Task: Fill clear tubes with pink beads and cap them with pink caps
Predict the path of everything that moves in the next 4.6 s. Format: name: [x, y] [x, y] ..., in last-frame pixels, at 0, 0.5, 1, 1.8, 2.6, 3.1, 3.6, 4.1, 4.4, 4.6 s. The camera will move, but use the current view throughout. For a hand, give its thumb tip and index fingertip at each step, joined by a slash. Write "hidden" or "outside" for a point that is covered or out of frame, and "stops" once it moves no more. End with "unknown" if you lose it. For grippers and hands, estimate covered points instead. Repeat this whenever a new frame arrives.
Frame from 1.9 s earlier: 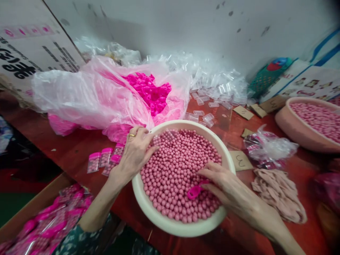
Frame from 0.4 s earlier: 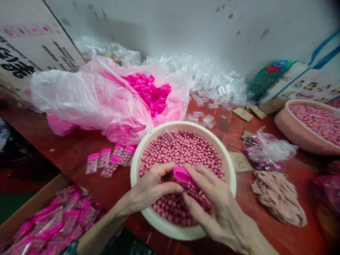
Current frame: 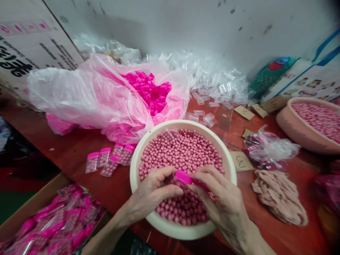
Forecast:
clear tube with pink beads: [180, 186] [177, 185] [175, 183] [176, 185] [169, 181] [166, 182] [167, 183] [169, 185] [169, 188] [168, 185]
pink flip cap: [183, 177] [180, 177] [178, 175] [180, 177] [171, 173] [170, 170] [170, 171] [171, 172] [171, 173] [169, 170]
left hand: [184, 190]/[182, 189] [182, 187]/[178, 191] [181, 185]/[180, 187] [181, 189]/[181, 189] [175, 181]/[174, 182] [169, 174]/[173, 162] [171, 177]/[174, 163] [171, 177]/[174, 156] [170, 179]/[174, 160] [169, 175]/[171, 156]
right hand: [195, 184]/[189, 179] [191, 185]/[183, 184] [186, 180]/[177, 176] [191, 183]/[178, 176] [181, 182]/[172, 174] [166, 189]/[170, 172] [169, 197]/[172, 176] [162, 199]/[167, 177] [161, 193]/[167, 181] [162, 193]/[165, 171]

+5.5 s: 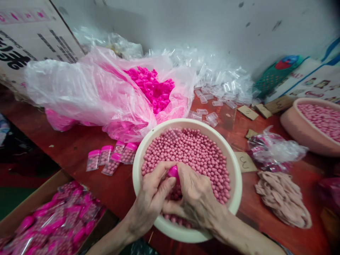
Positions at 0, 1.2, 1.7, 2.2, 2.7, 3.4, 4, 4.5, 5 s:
clear tube with pink beads: [174, 187] [129, 164] [129, 164] [122, 168] [160, 189] hidden hidden [129, 173] [130, 179]
pink flip cap: [173, 171] [132, 155] [128, 153] [119, 156] [159, 177] [140, 178] [134, 169] [131, 165] hidden
clear tube with pink beads: hidden hidden hidden hidden hidden [179, 130] [179, 133] [195, 158] [179, 170]
pink flip cap: hidden hidden hidden [171, 121] [174, 165] stops
pink flip cap: hidden hidden hidden [180, 125] [208, 164] stops
left hand: [174, 178]/[179, 162] [132, 159]/[133, 153] [125, 156]/[120, 151] [116, 158]/[111, 153] [156, 180]/[156, 170] [142, 183]/[137, 170] [133, 169]/[135, 164] [136, 172]/[140, 166] [182, 180]/[184, 163]

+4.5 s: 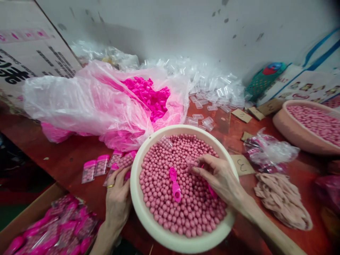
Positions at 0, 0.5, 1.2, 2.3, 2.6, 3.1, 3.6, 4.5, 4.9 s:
clear tube with pink beads: [127, 183] [127, 190] stops
clear tube with pink beads: [192, 164] [176, 178] [154, 170] [168, 190] [168, 192] [167, 188] [169, 188] [159, 187] [167, 189]
pink flip cap: [175, 184] [175, 184] [174, 175] [174, 176] [174, 178] [171, 176] [173, 177] [163, 176] [172, 179]
left hand: [134, 182]/[138, 175] [179, 188]/[181, 170] [159, 173]/[158, 163] [171, 190]/[177, 177] [171, 189]/[177, 176] [172, 189]/[177, 176] [170, 188]/[174, 175] [164, 180]/[169, 176] [170, 185]/[175, 180]
right hand: [195, 168]/[196, 170] [181, 185]/[176, 180] [179, 180]/[183, 185] [193, 189]/[176, 186] [189, 205]/[175, 191] [186, 189]/[171, 184] [181, 188]/[174, 171] [175, 194]/[168, 175] [191, 177]/[194, 166]

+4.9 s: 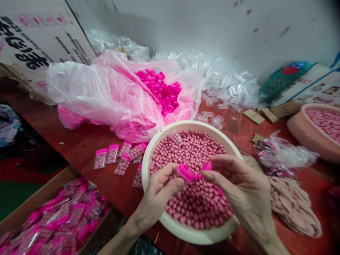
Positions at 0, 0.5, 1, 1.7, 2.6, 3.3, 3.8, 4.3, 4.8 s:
pink flip cap: [140, 167] [140, 167] [140, 167] hidden [123, 178] hidden hidden hidden hidden
clear tube with pink beads: [181, 181] [179, 187] [178, 182] [143, 178] hidden hidden hidden hidden hidden
pink flip cap: [186, 172] [180, 174] [179, 167] [142, 162] hidden hidden hidden hidden hidden
pink flip cap: [219, 186] [219, 186] [219, 186] [219, 186] [219, 186] [219, 186] [219, 186] [220, 180] [217, 173]
pink-capped bead tube: [100, 158] [100, 158] [100, 158] [100, 158] [100, 158] [68, 167] hidden hidden hidden
pink-capped bead tube: [113, 154] [113, 154] [113, 154] [113, 154] [113, 154] [84, 153] hidden hidden hidden
pink-capped bead tube: [125, 148] [125, 148] [125, 148] [125, 148] [125, 148] [111, 145] hidden hidden hidden
pink-capped bead tube: [137, 151] [137, 151] [137, 151] [137, 151] [114, 162] hidden hidden hidden hidden
left hand: [184, 177]/[188, 174] [181, 180]/[186, 172] [179, 173]/[178, 157] [141, 167]/[134, 154] [127, 175]/[123, 160] [118, 146]/[112, 143] unknown
right hand: [206, 172]/[210, 161] [178, 188]/[180, 176] [174, 190]/[177, 176] [171, 189]/[177, 156] [190, 156]/[191, 162] [191, 155]/[192, 161] [193, 152]/[194, 158] [215, 167]/[222, 171] [211, 177]/[211, 173]

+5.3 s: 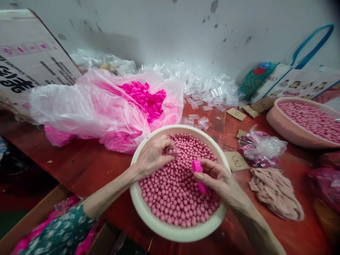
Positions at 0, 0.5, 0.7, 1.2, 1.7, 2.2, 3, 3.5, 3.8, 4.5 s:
clear tube with pink beads: [172, 152] [176, 173] [178, 176] [173, 179] [173, 179] [168, 173] [171, 176] [169, 176] [168, 174] [168, 177]
pink flip cap: [198, 172] [192, 165] [182, 167] [176, 172] [174, 173] [171, 164] [174, 165] [171, 166] [170, 164] [170, 162]
left hand: [174, 155]/[176, 152] [182, 177]/[183, 169] [183, 183]/[185, 176] [177, 182]/[178, 185] [177, 180]/[180, 183] [175, 175]/[179, 171] [176, 178]/[176, 179] [175, 176]/[176, 179] [175, 174]/[174, 180] [174, 170]/[176, 170]
right hand: [196, 173]/[192, 165] [197, 167]/[187, 160] [191, 170]/[180, 164] [194, 182]/[176, 171] [186, 180]/[175, 163] [186, 173]/[172, 168] [188, 174]/[174, 161] [169, 190]/[173, 166] [165, 182]/[174, 173] [182, 163]/[184, 152]

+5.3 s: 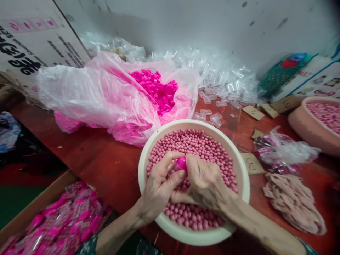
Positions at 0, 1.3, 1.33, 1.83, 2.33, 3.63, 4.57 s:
cream basin of pink beads: [193, 181] [193, 181] [193, 181] [193, 181] [192, 185] [188, 171] [188, 171]
clear tube with pink beads: [180, 177] [52, 200] [53, 202] hidden hidden hidden hidden
pink flip cap: [181, 164] [52, 190] [53, 193] hidden hidden hidden hidden
empty clear tube: [217, 120] [217, 120] [217, 120] [217, 120] [217, 120] [217, 120] [204, 114]
left hand: [184, 171]/[186, 157] [66, 190]/[50, 189] [67, 192]/[53, 193] [141, 165]/[140, 162] [141, 164]/[143, 167] [160, 140]/[155, 139] [207, 116]/[208, 113]
right hand: [166, 189]/[186, 175] [232, 144]/[235, 139] [232, 145]/[233, 140] [233, 146]/[224, 149] [243, 159]/[236, 154] unknown

